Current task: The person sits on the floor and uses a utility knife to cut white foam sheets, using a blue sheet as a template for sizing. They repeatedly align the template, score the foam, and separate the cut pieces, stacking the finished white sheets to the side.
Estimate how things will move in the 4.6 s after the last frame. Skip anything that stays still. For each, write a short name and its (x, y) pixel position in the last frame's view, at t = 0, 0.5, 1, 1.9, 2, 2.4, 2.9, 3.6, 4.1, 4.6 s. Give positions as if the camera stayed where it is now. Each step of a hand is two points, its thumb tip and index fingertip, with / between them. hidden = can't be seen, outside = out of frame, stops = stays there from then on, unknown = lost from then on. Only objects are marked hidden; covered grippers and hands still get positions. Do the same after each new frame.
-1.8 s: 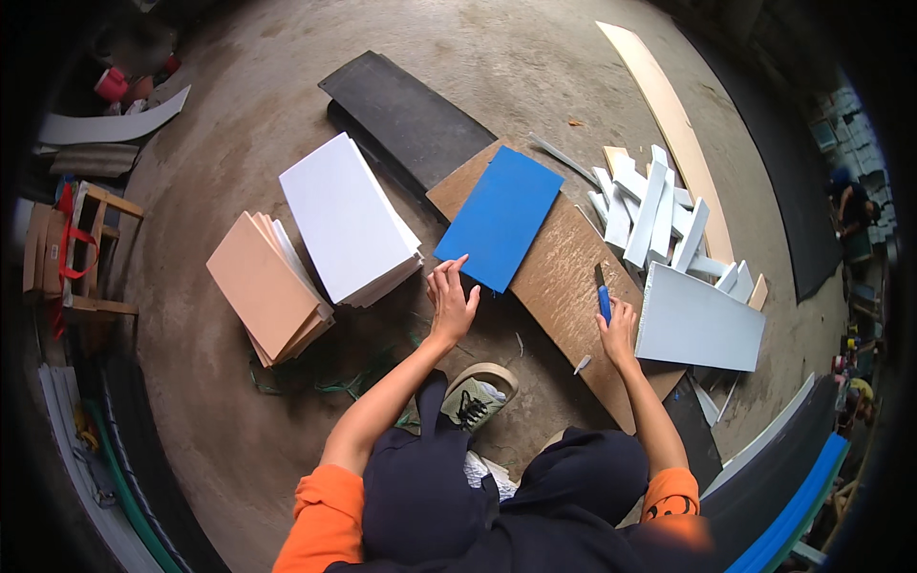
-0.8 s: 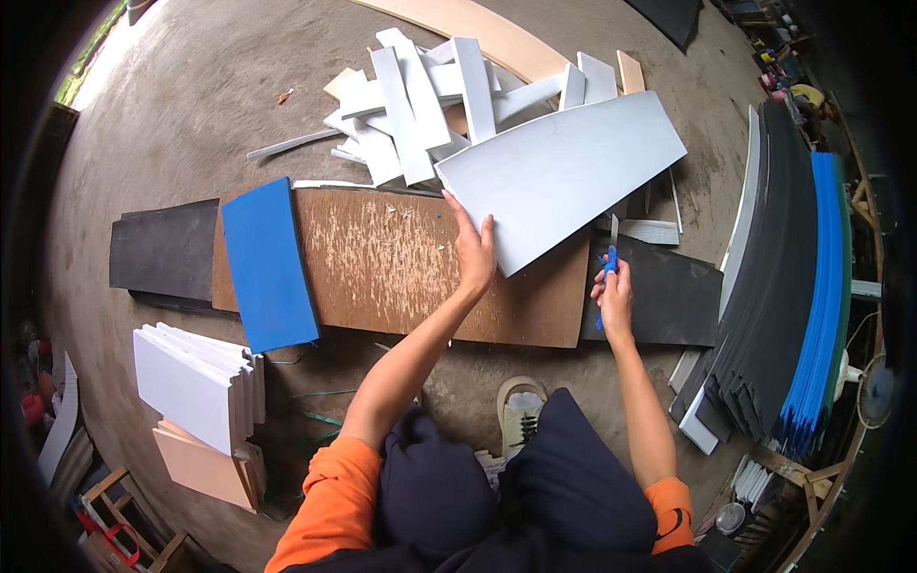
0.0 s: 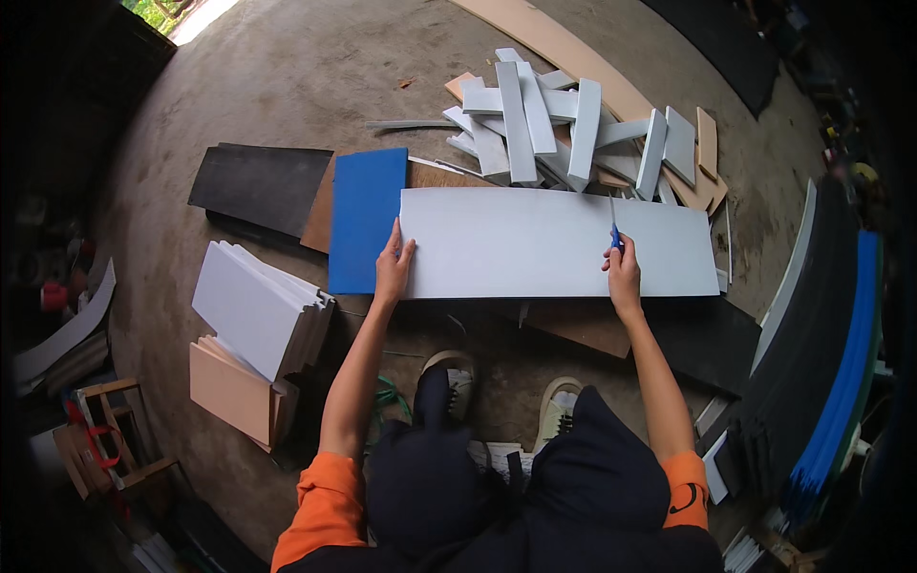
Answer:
blue foam template: (367, 219) (367, 219) (367, 171) (488, 194) (501, 194) (471, 250) (488, 248) stops
blue utility knife: (616, 238) (541, 236) (564, 237) (623, 257) stops
left hand: (410, 243)/(396, 219) (373, 272)/(334, 287) (305, 234)/(293, 226) (483, 258)/(469, 236) (486, 259)/(473, 238) (417, 214)/(390, 195) (406, 250)/(396, 234) (407, 257)/(403, 236) (408, 258)/(403, 238) (409, 292)/(407, 253)
right hand: (614, 250)/(615, 237) (542, 259)/(552, 229) (571, 257)/(577, 231) (520, 248)/(535, 225) (516, 256)/(537, 226) (538, 288)/(540, 239) (564, 256)/(578, 236) (553, 261)/(570, 232) stops

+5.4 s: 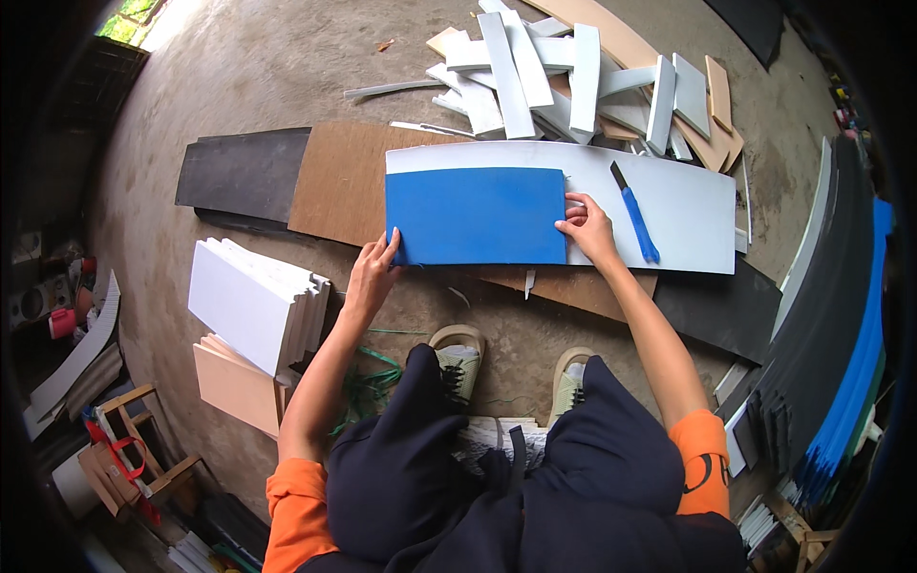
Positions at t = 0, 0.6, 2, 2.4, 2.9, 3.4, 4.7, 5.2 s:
blue utility knife: (635, 213) (635, 213) (630, 200) (663, 200) (603, 220) (571, 206) (564, 279) (578, 198)
left hand: (396, 270)/(397, 229) (542, 268)/(531, 204) (418, 212)/(403, 184) (494, 227)/(490, 174) (540, 269)/(547, 181) (543, 269)/(548, 181) (541, 253)/(544, 176) unknown
right hand: (557, 225)/(567, 198) (557, 225)/(567, 202) (629, 220)/(646, 198) (658, 207)/(650, 220) (595, 225)/(598, 227) (563, 200)/(574, 201) (559, 287)/(566, 288) (574, 207)/(582, 210)

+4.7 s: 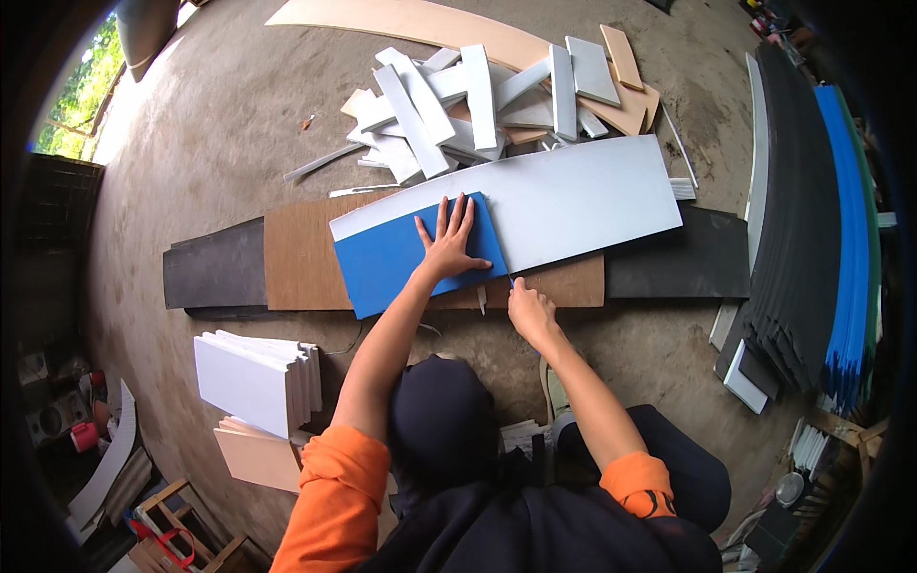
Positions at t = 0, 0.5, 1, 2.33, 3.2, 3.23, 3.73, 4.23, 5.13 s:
blue foam template: (417, 254) hidden hidden (422, 253) (416, 230) (416, 229) (412, 216) stops
blue utility knife: (514, 288) (502, 214) (489, 203) (534, 221) (527, 224) (527, 224) (525, 222) (504, 225) (504, 225)
right hand: (514, 296)/(522, 294) (502, 221)/(512, 220) (488, 211)/(498, 211) (527, 221)/(539, 223) (520, 224)/(531, 229) (520, 224)/(531, 229) (520, 224)/(530, 228) (490, 227)/(495, 227) (489, 227)/(491, 227)

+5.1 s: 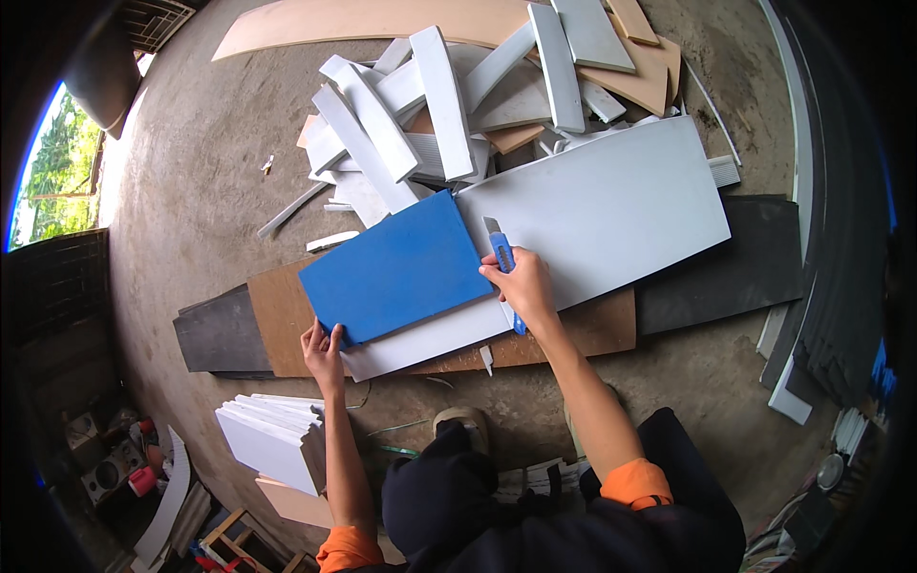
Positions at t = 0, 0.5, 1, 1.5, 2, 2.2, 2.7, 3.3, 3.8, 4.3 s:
blue utility knife: (504, 261) (501, 259) (495, 256) (475, 214) (536, 330) (551, 373) (498, 241) (538, 328) (514, 264) (513, 254)
left hand: (336, 327)/(319, 314) (337, 325)/(318, 314) (339, 329)/(309, 316) (476, 291)/(441, 236) (481, 285)/(444, 229) (480, 282)/(441, 225) (485, 291)/(448, 235) (482, 283)/(446, 226) stops
right hand: (485, 269)/(489, 265) (482, 268)/(488, 265) (476, 265)/(482, 263) (471, 217)/(484, 208) (503, 286)/(514, 277) (525, 337)/(535, 329) (477, 224)/(490, 217) (511, 295)/(518, 280) (504, 260)/(516, 253) (485, 224)/(493, 212)

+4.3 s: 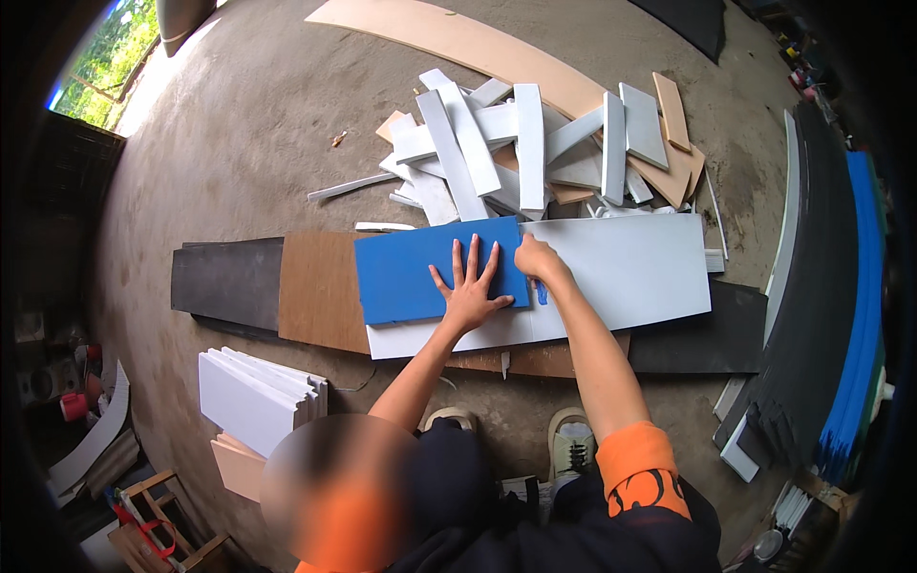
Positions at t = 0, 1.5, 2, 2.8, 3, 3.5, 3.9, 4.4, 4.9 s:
blue foam template: (440, 269) (290, 253) stops
blue utility knife: (539, 284) (589, 289) (626, 277) (580, 320) (577, 327) (569, 330) (571, 328) (564, 324) (564, 315)
left hand: (512, 303)/(497, 246) (492, 271)/(488, 219) (500, 286)/(501, 241) (526, 307)/(532, 285) (528, 307)/(535, 284) (524, 309)/(535, 286) (522, 311)/(536, 289) (529, 310)/(535, 291) (532, 309)/(535, 291)
right hand: (526, 253)/(530, 246) (585, 287)/(588, 287) (623, 274)/(620, 272) (579, 335)/(585, 333) (576, 343)/(586, 341) (567, 345)/(577, 346) (568, 343)/(578, 345) (560, 336)/(570, 338) (560, 331)/(570, 332)

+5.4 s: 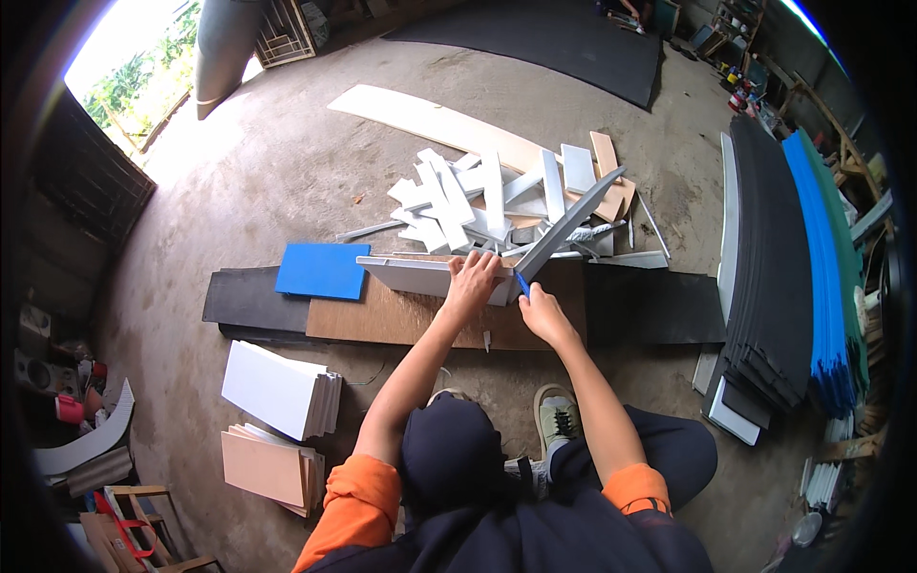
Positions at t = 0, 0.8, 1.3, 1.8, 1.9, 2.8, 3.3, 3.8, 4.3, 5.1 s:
blue utility knife: (523, 285) (528, 288) (526, 292) (521, 286) (518, 291) (550, 330) (600, 244) (588, 253) (578, 245) (628, 208)
long white foam sheet: (507, 281) (510, 279) (510, 280) (510, 278) (507, 281) (507, 284) (523, 260) (489, 279) (492, 286) (528, 266)
left hand: (497, 280)/(497, 262) (499, 279)/(496, 259) (500, 279)/(498, 262) (502, 281)/(499, 265) (499, 284)/(497, 268) (506, 296)/(508, 265) (522, 253)/(524, 250) (492, 238)/(492, 233) (470, 275)/(468, 255) (498, 265)/(490, 243)
right hand: (524, 296)/(533, 295) (531, 295)/(538, 305) (528, 298)/(535, 310) (520, 287)/(527, 300) (521, 295)/(528, 308) (549, 329)/(550, 338) (580, 240)/(597, 248) (578, 229)/(576, 243) (555, 232)/(558, 228) (606, 187)/(622, 194)

